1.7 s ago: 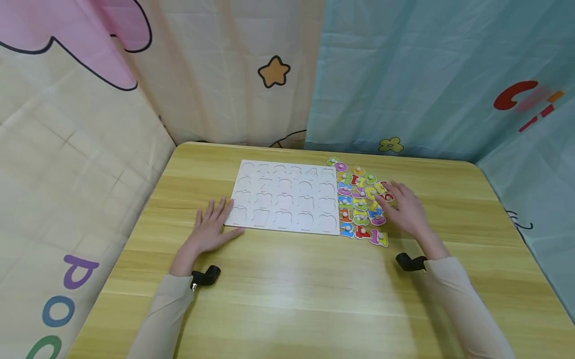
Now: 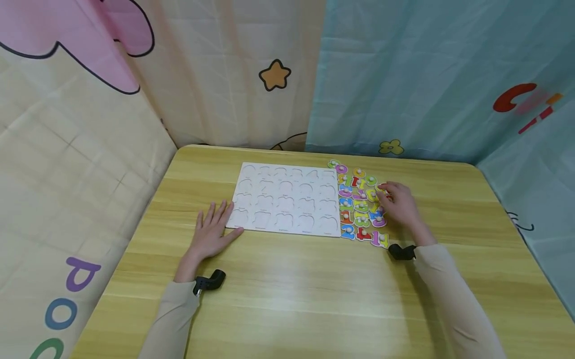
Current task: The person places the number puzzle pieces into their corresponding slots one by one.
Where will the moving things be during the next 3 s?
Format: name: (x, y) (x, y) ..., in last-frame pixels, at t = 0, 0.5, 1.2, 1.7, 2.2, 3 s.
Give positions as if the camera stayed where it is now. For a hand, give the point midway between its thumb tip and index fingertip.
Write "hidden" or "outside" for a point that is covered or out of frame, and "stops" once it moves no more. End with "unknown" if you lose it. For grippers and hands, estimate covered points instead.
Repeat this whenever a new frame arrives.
pink number 0 puzzle piece: (341, 170) (341, 170) (341, 170) (341, 170) (341, 170) (299, 172)
right hand: (378, 191) (362, 191) (369, 199) (343, 170) (340, 169) (298, 169)

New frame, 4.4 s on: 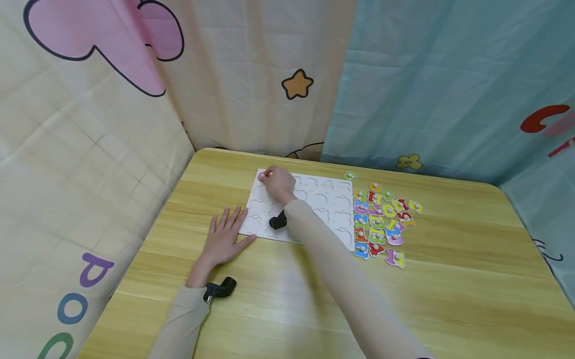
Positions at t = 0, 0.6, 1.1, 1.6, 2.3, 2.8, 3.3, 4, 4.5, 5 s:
orange number 1 puzzle piece: (360, 234) (360, 234) (360, 234) (360, 234) (361, 232) (353, 218) (295, 188) (280, 179) stops
right hand: (259, 176) (284, 178) (359, 178) (377, 207) (359, 234) (351, 219) (294, 188) (277, 178) stops

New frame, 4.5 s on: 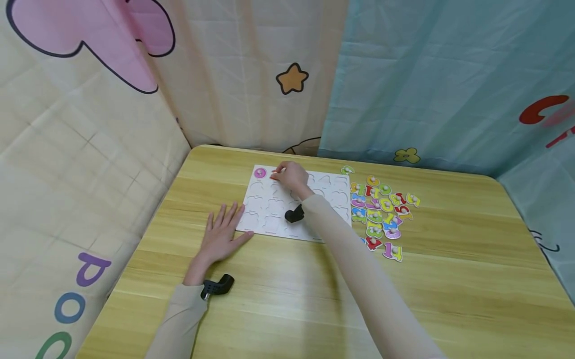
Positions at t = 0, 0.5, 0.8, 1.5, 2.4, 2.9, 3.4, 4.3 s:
blue number 2 puzzle piece: (359, 245) (359, 245) (359, 245) (359, 245) (360, 250) (332, 215) (299, 183) (291, 176)
right hand: (272, 174) (276, 175) (299, 182) (359, 240) (360, 250) (332, 215) (298, 183) (290, 176)

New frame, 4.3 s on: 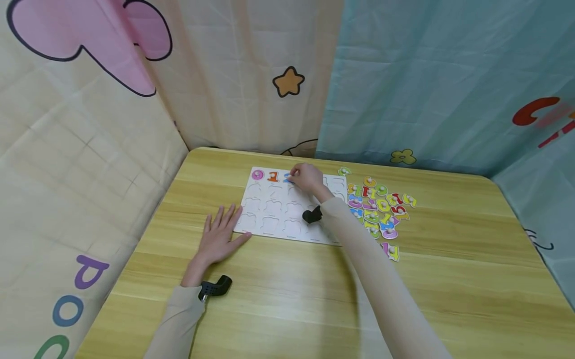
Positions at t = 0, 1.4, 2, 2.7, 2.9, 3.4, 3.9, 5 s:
green number 3 puzzle piece: (344, 172) (345, 170) (346, 170) (334, 175) (320, 178) (306, 180) stops
right hand: (287, 177) (342, 170) (343, 171) (333, 174) (321, 177) (306, 180) (304, 180) (330, 173)

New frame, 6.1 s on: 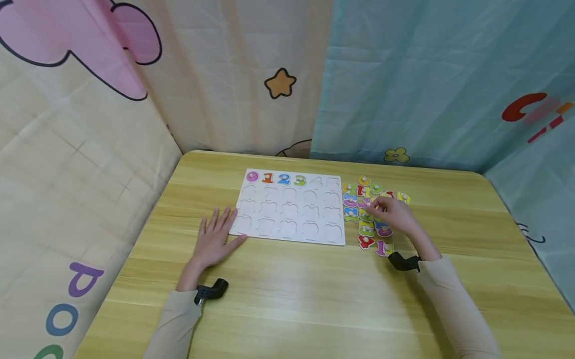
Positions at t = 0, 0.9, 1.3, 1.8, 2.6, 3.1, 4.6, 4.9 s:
red number 4 puzzle piece: (366, 241) (363, 242) (361, 235) (329, 199) (316, 183) stops
right hand: (369, 213) (365, 244) (361, 238) (329, 202) (314, 183) (314, 183) (398, 190) (403, 196)

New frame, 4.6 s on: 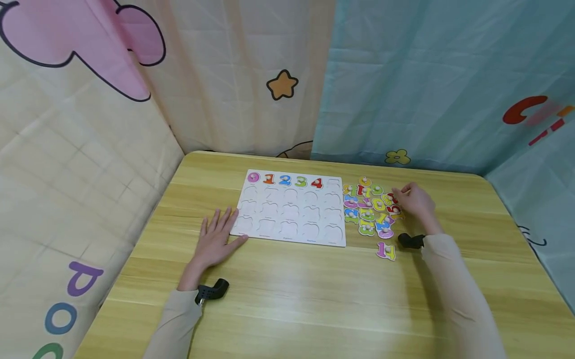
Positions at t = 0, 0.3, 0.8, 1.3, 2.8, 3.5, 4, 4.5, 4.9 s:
yellow number 5 puzzle piece: hidden (403, 198) (402, 198) (391, 190) (332, 185) stops
right hand: (398, 192) (404, 198) (405, 201) (395, 191) (332, 186) (349, 181) (377, 185) (379, 190) (375, 195)

